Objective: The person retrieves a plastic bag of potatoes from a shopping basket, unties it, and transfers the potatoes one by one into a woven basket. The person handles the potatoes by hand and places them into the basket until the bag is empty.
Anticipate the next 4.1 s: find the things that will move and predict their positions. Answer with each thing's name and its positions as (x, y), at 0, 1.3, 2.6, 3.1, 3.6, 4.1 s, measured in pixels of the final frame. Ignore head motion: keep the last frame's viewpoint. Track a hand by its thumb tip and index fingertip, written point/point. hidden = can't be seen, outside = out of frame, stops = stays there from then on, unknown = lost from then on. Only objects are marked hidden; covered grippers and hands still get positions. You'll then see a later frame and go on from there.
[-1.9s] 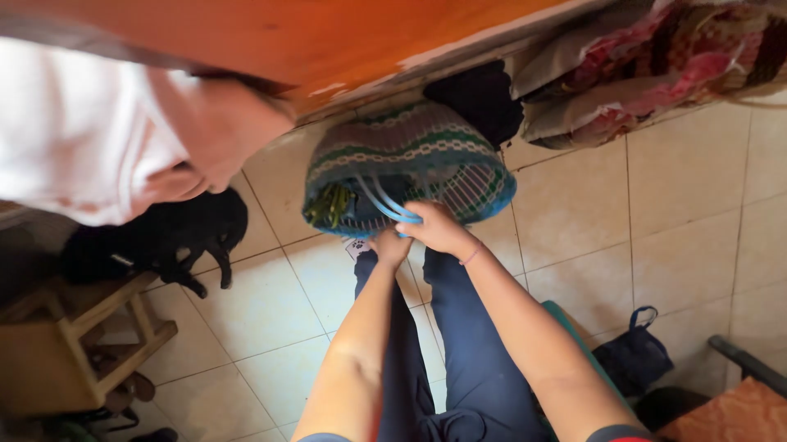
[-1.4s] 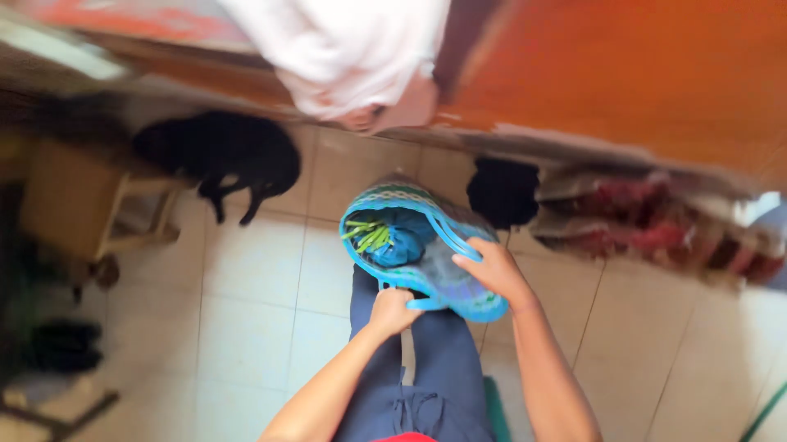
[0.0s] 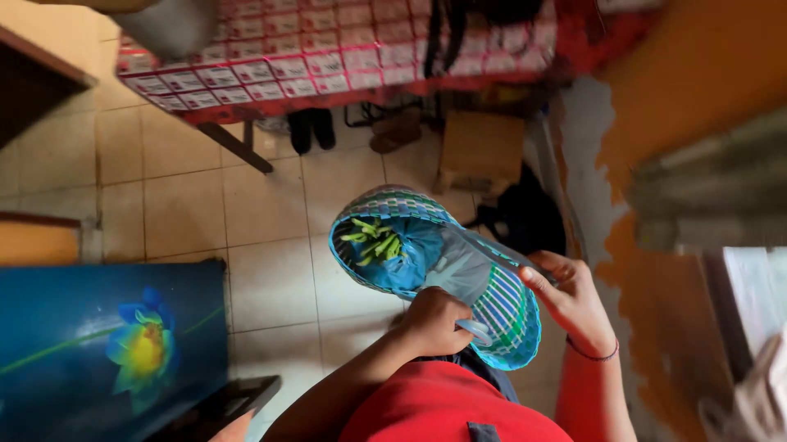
blue-green woven shopping basket: (437, 273) outside outside outside outside outside
left hand: (470, 332)/(459, 328) outside outside outside outside outside
right hand: (521, 269)/(520, 275) outside outside outside outside outside

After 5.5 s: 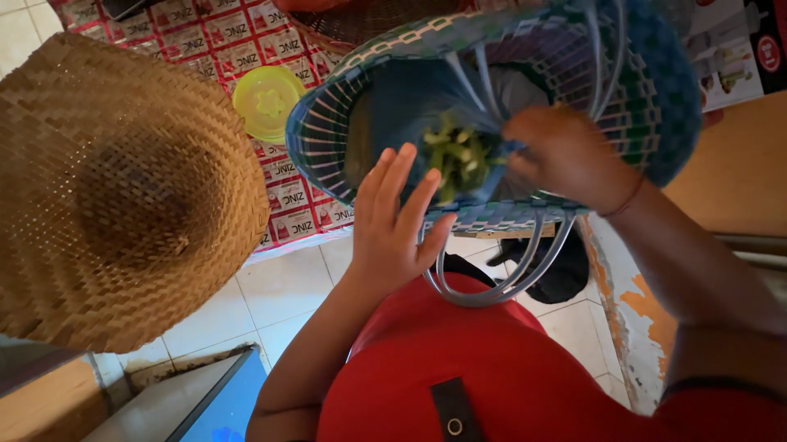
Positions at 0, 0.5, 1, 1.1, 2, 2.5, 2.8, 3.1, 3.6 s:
blue-green woven shopping basket: (492, 123) (480, 132) (486, 142) (486, 143) (491, 119) (488, 118) (495, 124) (495, 124) (489, 119)
white plastic bag of potatoes: (519, 96) (519, 96) (519, 96) (519, 96) (498, 133) (496, 131) (501, 127) (501, 130) (507, 119)
blue plastic bag of green vegetables: (445, 138) (516, 125) (595, 110) (579, 115) (403, 116) stops
left hand: (447, 213)/(429, 167) (441, 241)/(415, 228) (447, 272)/(407, 264) (449, 270)/(409, 262) (460, 234)/(442, 216) (463, 245)/(441, 235) (461, 248)/(442, 240) (440, 245)/(441, 229) (455, 234)/(433, 182)

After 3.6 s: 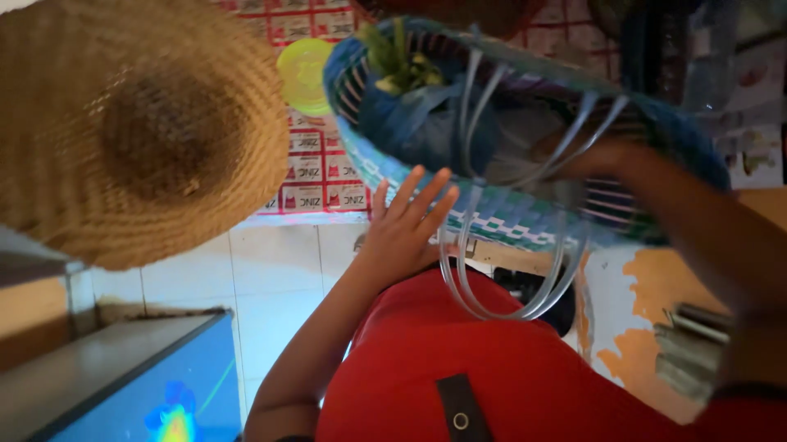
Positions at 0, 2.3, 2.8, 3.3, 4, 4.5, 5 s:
blue-green woven shopping basket: (516, 141) (507, 121) (466, 122) (423, 246) stops
white plastic bag of potatoes: (531, 150) hidden hidden hidden (292, 384) (181, 324) (174, 265)
conical woven bamboo basket on metal pot: (145, 133) (145, 133) (145, 133) (173, 148) (134, 240) (130, 137) (50, 158)
left hand: (457, 242)/(449, 187) (486, 106)/(477, 84) (422, 199)/(426, 180) (176, 226)/(194, 209) (142, 276)/(163, 245) (138, 166)/(164, 150) (168, 219)/(164, 192)

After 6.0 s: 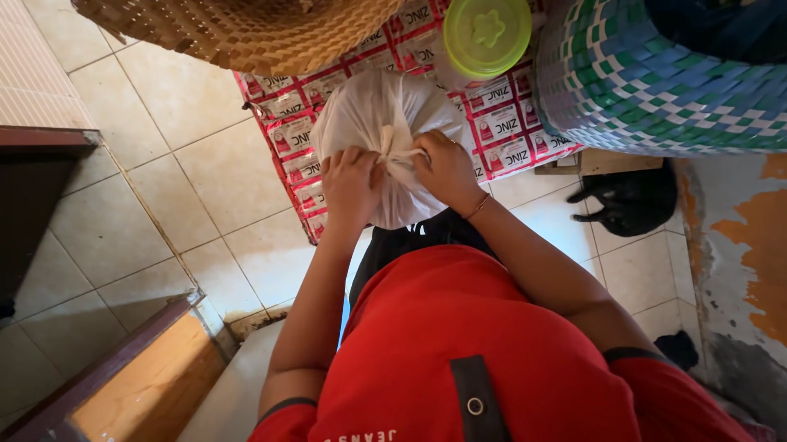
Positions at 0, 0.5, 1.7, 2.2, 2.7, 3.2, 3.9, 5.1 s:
left hand: (382, 165)/(378, 156) (376, 164)/(373, 156) (385, 167)/(378, 161) (380, 174)/(377, 165) (383, 171)/(375, 163) (381, 174)/(378, 168) (383, 178)/(379, 172) (372, 171)/(376, 161)
right hand: (416, 157)/(418, 146) (382, 163)/(385, 158) (391, 161)/(393, 155) (389, 170)/(389, 165) (388, 159)/(392, 153) (390, 169)/(392, 159) (396, 159)/(395, 154) (398, 180)/(401, 152)

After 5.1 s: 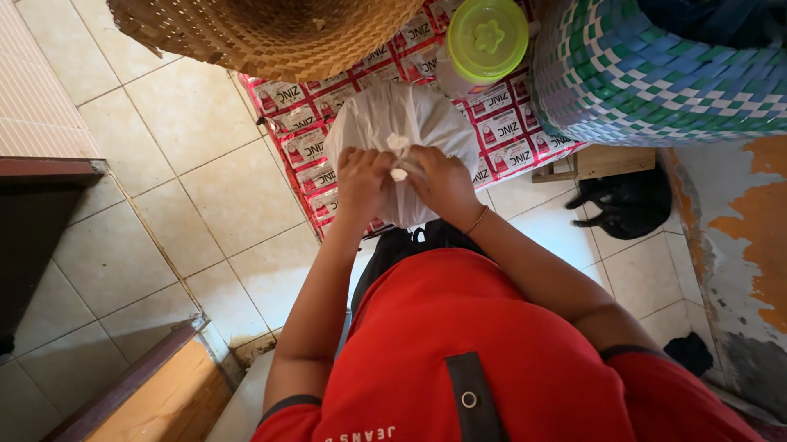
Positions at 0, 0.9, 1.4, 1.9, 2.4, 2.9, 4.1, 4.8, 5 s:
white plastic bag of potatoes: (401, 147) (403, 149) (400, 152) (404, 158) (409, 158) (406, 156) (436, 194) (421, 179) (425, 186)
left hand: (387, 172)/(390, 161) (335, 168)/(332, 158) (337, 155)/(336, 134) (336, 183)/(339, 180) (337, 193)/(340, 175) (349, 191)/(354, 164) (379, 222)/(392, 160) (332, 220)/(356, 168) (335, 222)/(347, 164)
right hand: (413, 178)/(415, 150) (472, 169)/(477, 169) (435, 192)/(429, 175) (485, 166)/(479, 156) (497, 156)/(508, 110) (497, 150)/(491, 141) (493, 201)/(504, 137) (464, 162)/(478, 109) (509, 168)/(492, 134)

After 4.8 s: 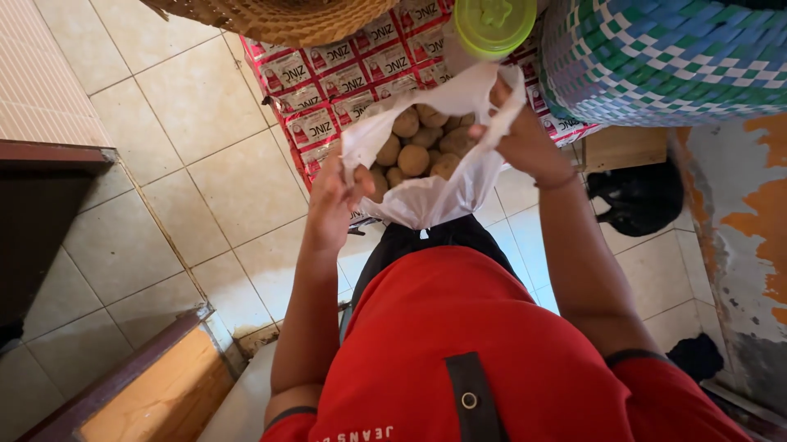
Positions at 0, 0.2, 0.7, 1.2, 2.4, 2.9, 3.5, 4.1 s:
white plastic bag of potatoes: (424, 150) (429, 156) (588, 184) outside outside outside outside outside
left hand: (334, 182)/(360, 136) (337, 184)/(351, 133) (514, 253)/(538, 120) outside outside outside outside outside
right hand: (469, 135)/(484, 83) (515, 139)/(498, 107) (734, 203)/(667, 205) outside outside outside outside outside

